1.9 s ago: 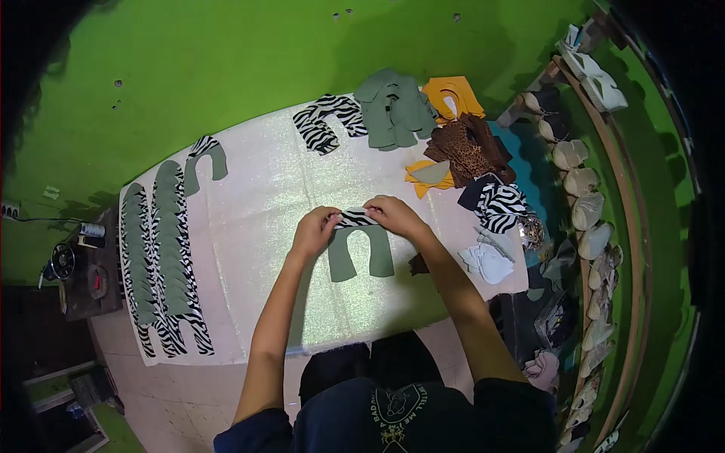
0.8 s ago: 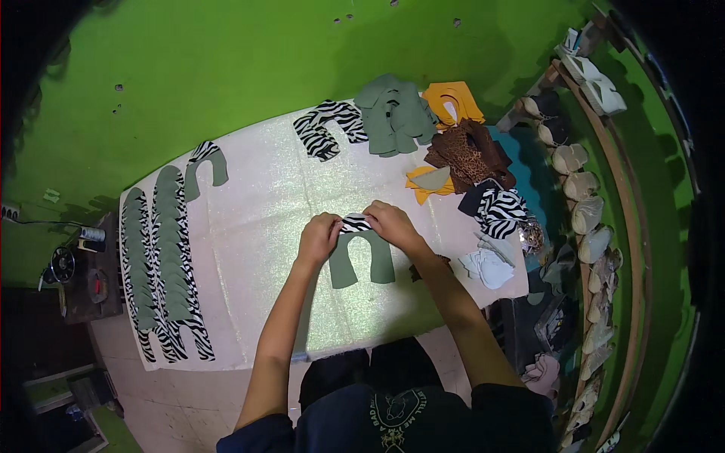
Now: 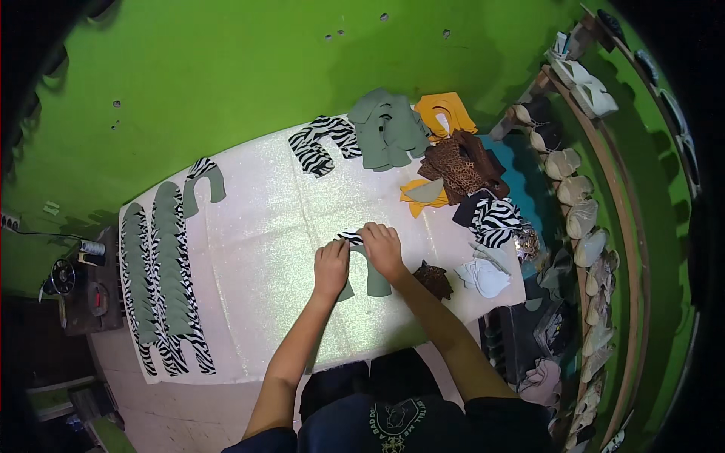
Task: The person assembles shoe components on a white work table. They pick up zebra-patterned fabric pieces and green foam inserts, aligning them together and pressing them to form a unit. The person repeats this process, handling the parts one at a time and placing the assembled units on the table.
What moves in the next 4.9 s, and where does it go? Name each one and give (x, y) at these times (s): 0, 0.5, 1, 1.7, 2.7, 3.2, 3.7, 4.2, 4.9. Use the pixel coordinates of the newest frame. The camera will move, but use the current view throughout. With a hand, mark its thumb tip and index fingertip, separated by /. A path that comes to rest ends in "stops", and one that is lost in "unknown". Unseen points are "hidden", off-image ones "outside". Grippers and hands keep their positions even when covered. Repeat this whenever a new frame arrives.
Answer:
green U-shaped insert: (365, 251) (365, 251) (365, 251) (365, 251) (365, 251) (365, 251) (376, 281) (399, 290) (235, 337)
zebra-patterned toe piece: (351, 238) (355, 236) (355, 236) (355, 236) (355, 236) (355, 236) (351, 238) (349, 242) (271, 256)
left hand: (347, 253)/(347, 241) (352, 265)/(347, 244) (353, 261)/(341, 244) (352, 264)/(342, 244) (349, 262)/(341, 241) (349, 260)/(341, 238) (333, 247)/(325, 236) (332, 254)/(321, 251) (262, 269)/(256, 266)
right hand: (364, 240)/(360, 230) (354, 259)/(351, 242) (355, 258)/(356, 243) (350, 261)/(351, 245) (350, 257)/(349, 235) (357, 256)/(356, 239) (368, 243)/(373, 228) (361, 249)/(366, 240) (294, 255)/(298, 251)

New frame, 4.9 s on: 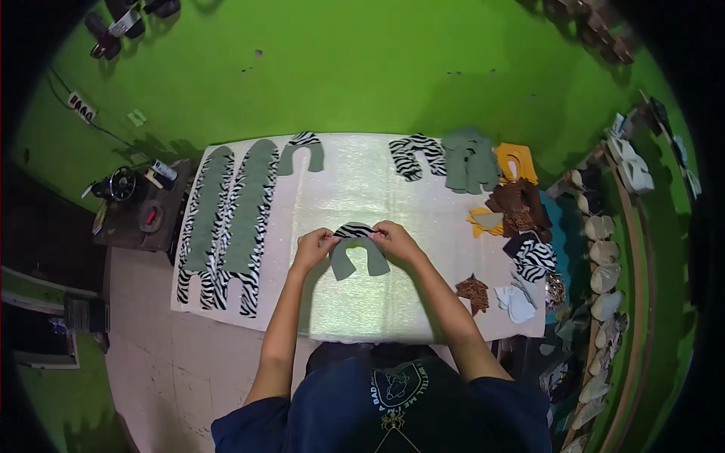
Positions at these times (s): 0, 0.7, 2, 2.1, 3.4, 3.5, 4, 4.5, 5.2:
green U-shaped insert: (369, 247) (290, 191) (305, 156) (305, 155) (315, 158) stops
zebra-patterned toe piece: (353, 230) (299, 189) (307, 153) (307, 152) (308, 149) (309, 148) (306, 147) stops
left hand: (338, 240)/(332, 236) (288, 198)/(284, 195) (297, 163)/(294, 165) (295, 163)/(291, 166) (297, 157)/(294, 158) (297, 157)/(294, 158) (296, 160)/(291, 156) (305, 189)/(295, 173) (343, 215)/(337, 195)
right hand: (371, 237)/(373, 235) (320, 196)/(323, 194) (326, 160)/(330, 164) (323, 161)/(328, 166) (326, 154)/(329, 159) (327, 154)/(331, 158) (324, 157)/(331, 155) (310, 187)/(316, 167) (351, 209)/(355, 195)

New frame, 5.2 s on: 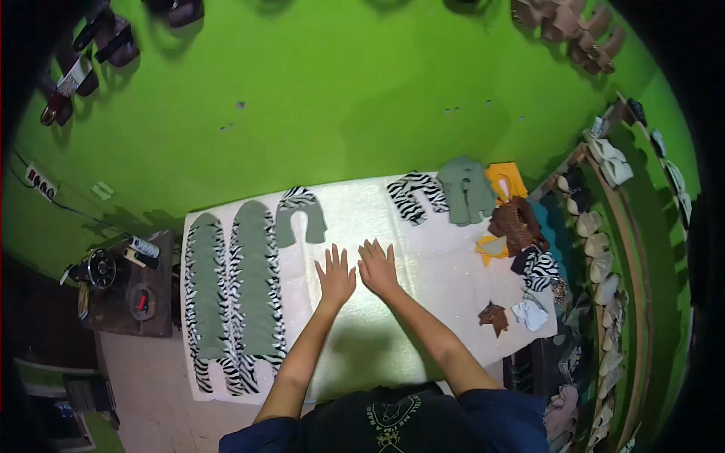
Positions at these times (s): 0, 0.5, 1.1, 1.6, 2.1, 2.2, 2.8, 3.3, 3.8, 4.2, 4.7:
green U-shaped insert: hidden hidden (459, 184) (459, 188) (471, 188) (475, 193) (487, 287) (466, 308) (468, 302) stops
left hand: (353, 270)/(343, 251) (408, 256)/(404, 232) (445, 205)/(447, 186) (450, 178)/(458, 166) (451, 180)/(450, 176) (451, 185)/(451, 182) (445, 283)/(444, 278) (427, 308)/(421, 289) (432, 323)/(432, 304) (433, 314)/(432, 294) (467, 308)/(473, 290)
right hand: (361, 263)/(362, 247) (415, 248)/(414, 236) (463, 194)/(463, 188) (461, 191)/(465, 177) (472, 186)/(474, 184) (476, 191)/(477, 188) (482, 279)/(483, 273) (457, 310)/(464, 295) (443, 327)/(448, 309) (438, 316)/(446, 297) (471, 309)/(476, 296)

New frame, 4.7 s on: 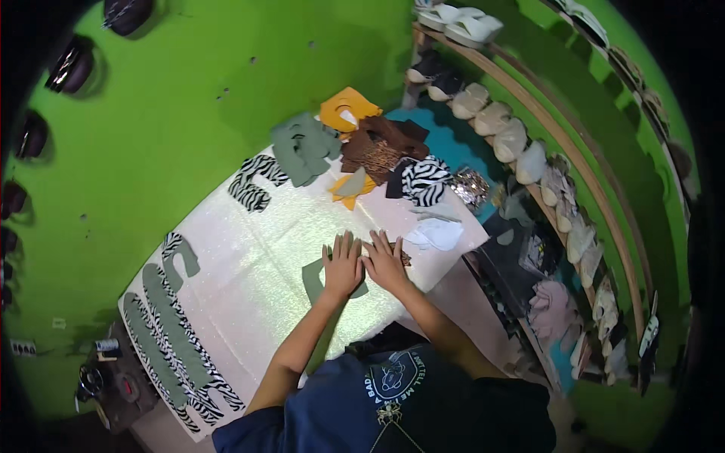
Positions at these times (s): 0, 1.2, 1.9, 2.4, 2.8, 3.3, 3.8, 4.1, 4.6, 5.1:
zebra-patterned toe piece: hidden (426, 185) (426, 189) (426, 199) (427, 207) (392, 219) (336, 257) (326, 257) (325, 250) (324, 250)
left hand: (360, 259)/(356, 239) (417, 190)/(413, 178) (418, 196)/(416, 178) (414, 207)/(418, 177) (419, 211)/(424, 180) (379, 226)/(377, 220) (318, 265)/(316, 263) (309, 265)/(306, 263) (307, 258)/(306, 257) (308, 257)/(306, 257)
right hand: (364, 259)/(366, 242) (428, 187)/(425, 177) (430, 186)/(422, 179) (436, 199)/(431, 194) (438, 209)/(433, 203) (407, 226)/(404, 220) (357, 252)/(355, 246) (344, 252)/(341, 246) (340, 243)/(337, 238) (338, 244)/(337, 239)

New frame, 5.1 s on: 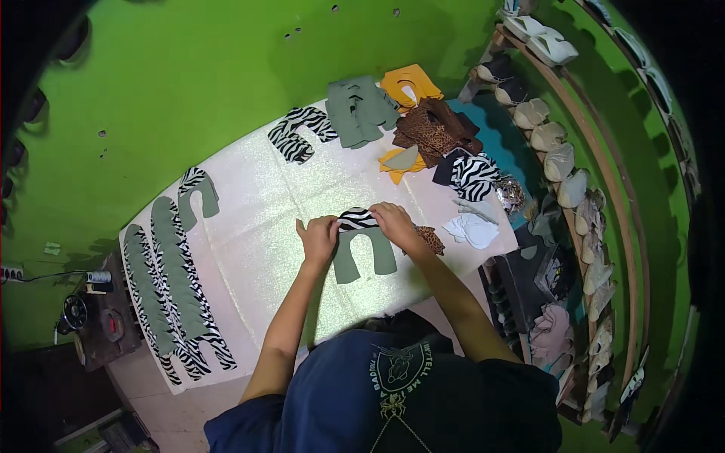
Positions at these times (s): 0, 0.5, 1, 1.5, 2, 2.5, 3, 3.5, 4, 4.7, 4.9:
left hand: (339, 222)/(336, 221) (338, 223)/(336, 221) (339, 223)/(337, 221) (339, 225)/(337, 220) (338, 226)/(338, 219) (349, 231)/(349, 225) (351, 236)/(350, 230) (350, 238)/(350, 230) stops
right hand: (373, 215)/(372, 210) (373, 215)/(373, 211) (373, 215)/(373, 211) (375, 218)/(372, 213) (376, 219)/(371, 213) (375, 221)/(370, 212) (364, 233)/(359, 221) (361, 246)/(355, 227) (366, 241)/(365, 224) (356, 242)/(358, 225) (360, 244)/(362, 224)

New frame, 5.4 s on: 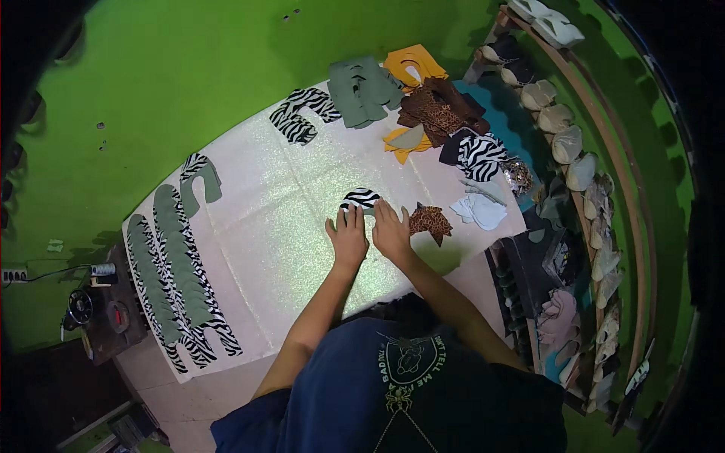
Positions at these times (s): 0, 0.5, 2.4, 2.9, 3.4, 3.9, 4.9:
green U-shaped insert: (369, 212) (369, 212) (369, 212) (369, 212) (369, 212) (369, 212) (387, 248)
left hand: (360, 228)/(358, 207) (361, 230)/(357, 208) (353, 229)/(347, 206) (358, 228)/(349, 207) (354, 222)/(350, 207) (343, 210)/(340, 202) (340, 208)/(329, 199)
right hand: (377, 225)/(378, 203) (362, 227)/(364, 207) (375, 225)/(376, 205) (356, 231)/(356, 209) (368, 222)/(367, 203) (366, 214)/(366, 193) (374, 205)/(375, 187)

